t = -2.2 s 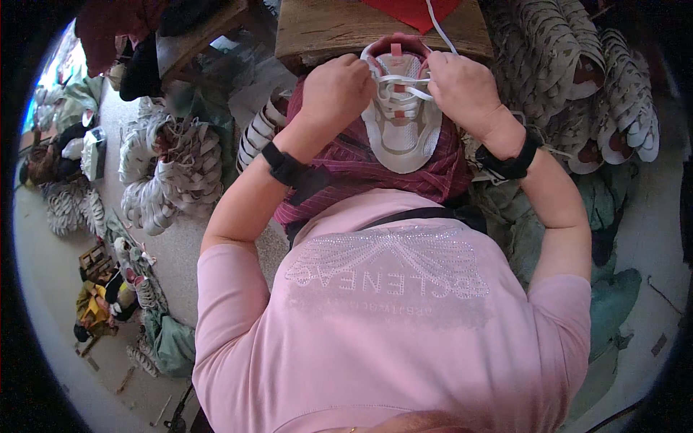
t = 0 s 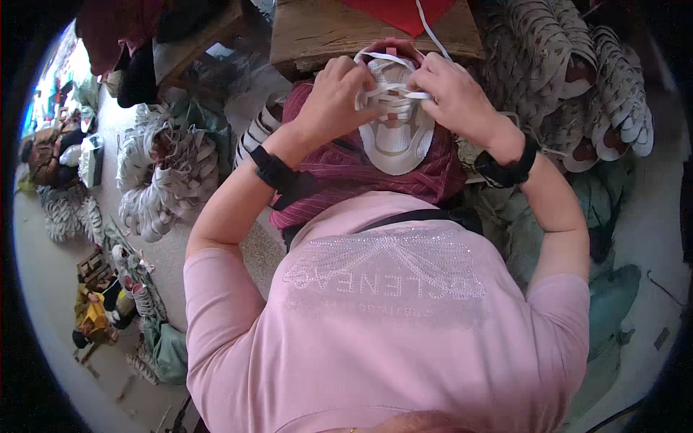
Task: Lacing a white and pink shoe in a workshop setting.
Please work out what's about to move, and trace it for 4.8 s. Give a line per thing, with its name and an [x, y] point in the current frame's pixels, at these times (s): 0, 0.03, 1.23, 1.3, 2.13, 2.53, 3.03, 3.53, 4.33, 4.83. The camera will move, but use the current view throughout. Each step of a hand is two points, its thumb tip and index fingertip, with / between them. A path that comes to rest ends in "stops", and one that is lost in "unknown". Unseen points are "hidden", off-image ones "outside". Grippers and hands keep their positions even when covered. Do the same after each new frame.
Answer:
white and pink shoe upper: [395, 111] [394, 112] [384, 107] [387, 106] [393, 105] [393, 106] [398, 135] hidden hidden hidden
white and pink shoe upper: hidden hidden hidden hidden [271, 126] [221, 97] [357, 39] [395, 87] [385, 109] [386, 107]
left hand: [380, 112]/[371, 83] [379, 112]/[371, 84] [309, 96]/[308, 85] [279, 90]/[281, 84] [287, 112]/[287, 106] [202, 94]/[198, 95] [410, 86]/[415, 78] [378, 48]/[364, 28] [373, 66]/[365, 42] [378, 65]/[362, 42]
right hand: [426, 97]/[418, 81] [426, 98]/[419, 83] [418, 60]/[417, 52] [428, 57]/[425, 45] [443, 86]/[444, 64] [433, 83]/[434, 62] [441, 66]/[435, 56] [405, 48]/[413, 26] [458, 110]/[455, 112] [461, 144]/[461, 142]

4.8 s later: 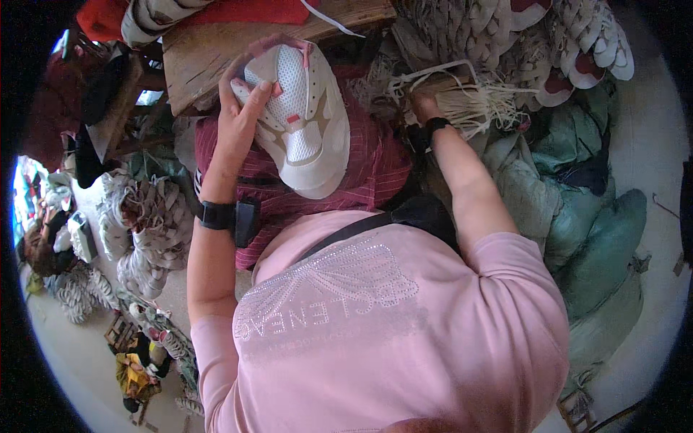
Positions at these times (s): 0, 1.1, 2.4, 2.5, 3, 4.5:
white and pink shoe upper: [297, 117] [277, 135] [293, 127] [293, 127] [293, 126] [296, 122]
white shoelace: hidden [353, 71] [333, 101] [329, 104] [324, 106] [304, 111]
left hand: [265, 82]/[247, 59] [228, 164]/[242, 162] [304, 131]/[299, 110] [304, 131]/[298, 110] [304, 131]/[297, 109] [292, 125]/[289, 107]
right hand: [416, 106]/[416, 104] [518, 6]/[517, 9] [325, 105]/[327, 99] [323, 106]/[326, 100] [315, 110]/[319, 103] [306, 108]/[307, 104]

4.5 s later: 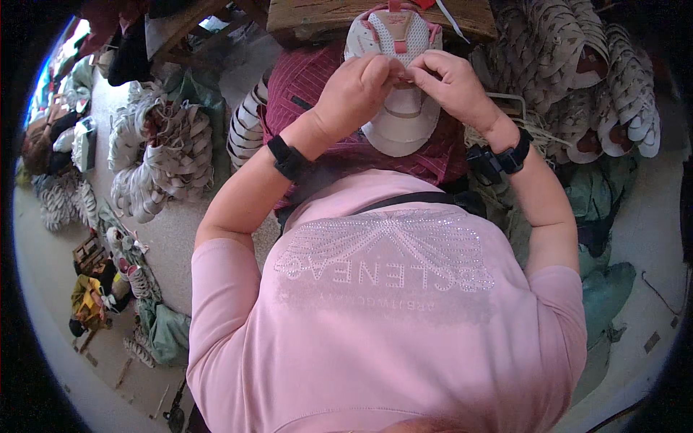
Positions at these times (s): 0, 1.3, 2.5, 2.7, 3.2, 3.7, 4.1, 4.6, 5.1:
white shoelace: [409, 76] [404, 78] [403, 75] [403, 75] [411, 76] [389, 78] [402, 75] [391, 75] [426, 78]
left hand: [391, 83]/[400, 66] [171, 160]/[172, 152] [383, 83]/[381, 89] [381, 79]/[382, 85] [387, 77]/[377, 76] [373, 79]/[390, 59] [380, 82]/[387, 68] [405, 62]/[401, 57] [423, 64]/[425, 56]
right hand: [413, 74]/[412, 72] [520, 108]/[514, 98] [437, 79]/[432, 81] [437, 77]/[429, 82] [433, 80]/[429, 93] [424, 85]/[430, 73] [433, 77]/[425, 54] [441, 79]/[430, 60] [440, 84]/[428, 59]

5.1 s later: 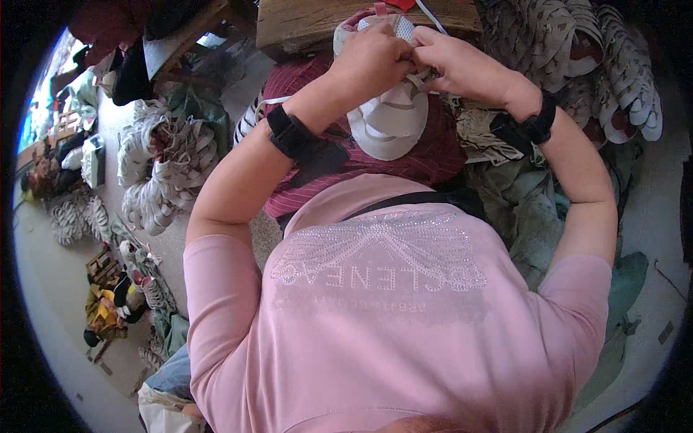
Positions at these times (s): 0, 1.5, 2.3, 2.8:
white shoelace: [412, 80] [413, 78] [392, 49] [394, 56]
left hand: [407, 66]/[409, 59] [406, 58]/[409, 51] [390, 46]/[394, 30] [390, 68]/[390, 45]
right hand: [427, 85]/[411, 62] [425, 75]/[427, 67] [402, 51]/[399, 47] [403, 50]/[394, 45]

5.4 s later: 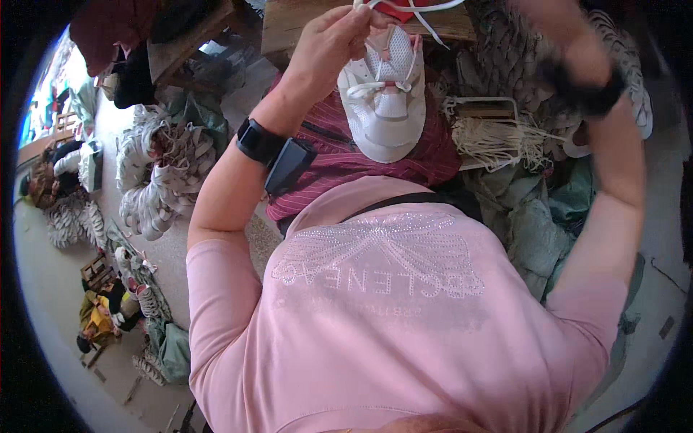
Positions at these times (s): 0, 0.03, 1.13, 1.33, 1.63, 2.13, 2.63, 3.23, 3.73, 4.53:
white shoelace: [390, 49] [393, 48] [390, 71] [389, 75] [386, 83] [384, 54] [390, 49] [391, 72] stops
left hand: [372, 18]/[390, 30] [366, 17]/[385, 28] [367, 12]/[389, 24] [361, 12]/[383, 24] outside/[393, 1] outside outside [175, 57]/[184, 41] [361, 89]/[360, 72] [374, 76]/[375, 86]
right hand: outside outside [412, 91]/[415, 84] [417, 97]/[420, 91] [402, 145]/[392, 126] [397, 144]/[390, 129] [397, 27]/[381, 34] [558, 10]/[546, 2] [416, 68]/[414, 55] [398, 65]/[403, 67]

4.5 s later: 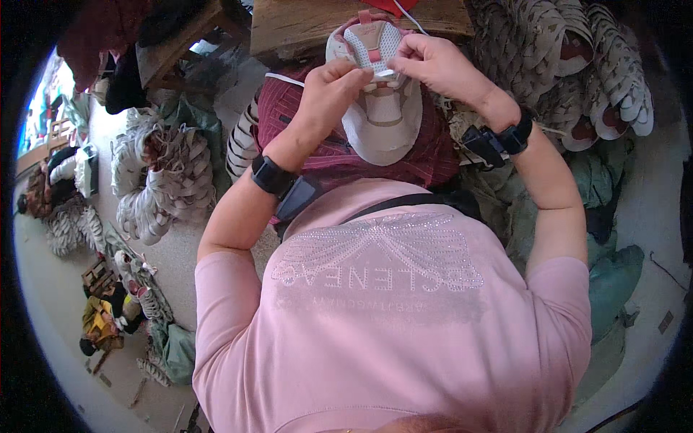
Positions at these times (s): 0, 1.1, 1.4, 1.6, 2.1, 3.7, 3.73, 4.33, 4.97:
white shoelace: [382, 74] [381, 82] [386, 82] [378, 82] [376, 78] [372, 84] [371, 84] [373, 85] [367, 63]
left hand: [368, 74]/[369, 85] [194, 138]/[194, 136] [198, 144]/[203, 143] [181, 149]/[184, 145] [316, 64]/[323, 63] [355, 79]/[362, 62] [354, 79]/[361, 62] [362, 75]/[355, 66] [398, 57]/[393, 54]
right hand: [392, 62]/[398, 64] [480, 107]/[478, 108] [535, 133]/[531, 129] [531, 140]/[528, 136] [425, 73]/[418, 75] [417, 71]/[411, 59] [417, 72]/[412, 60] [400, 67]/[412, 65] [406, 97]/[409, 98]

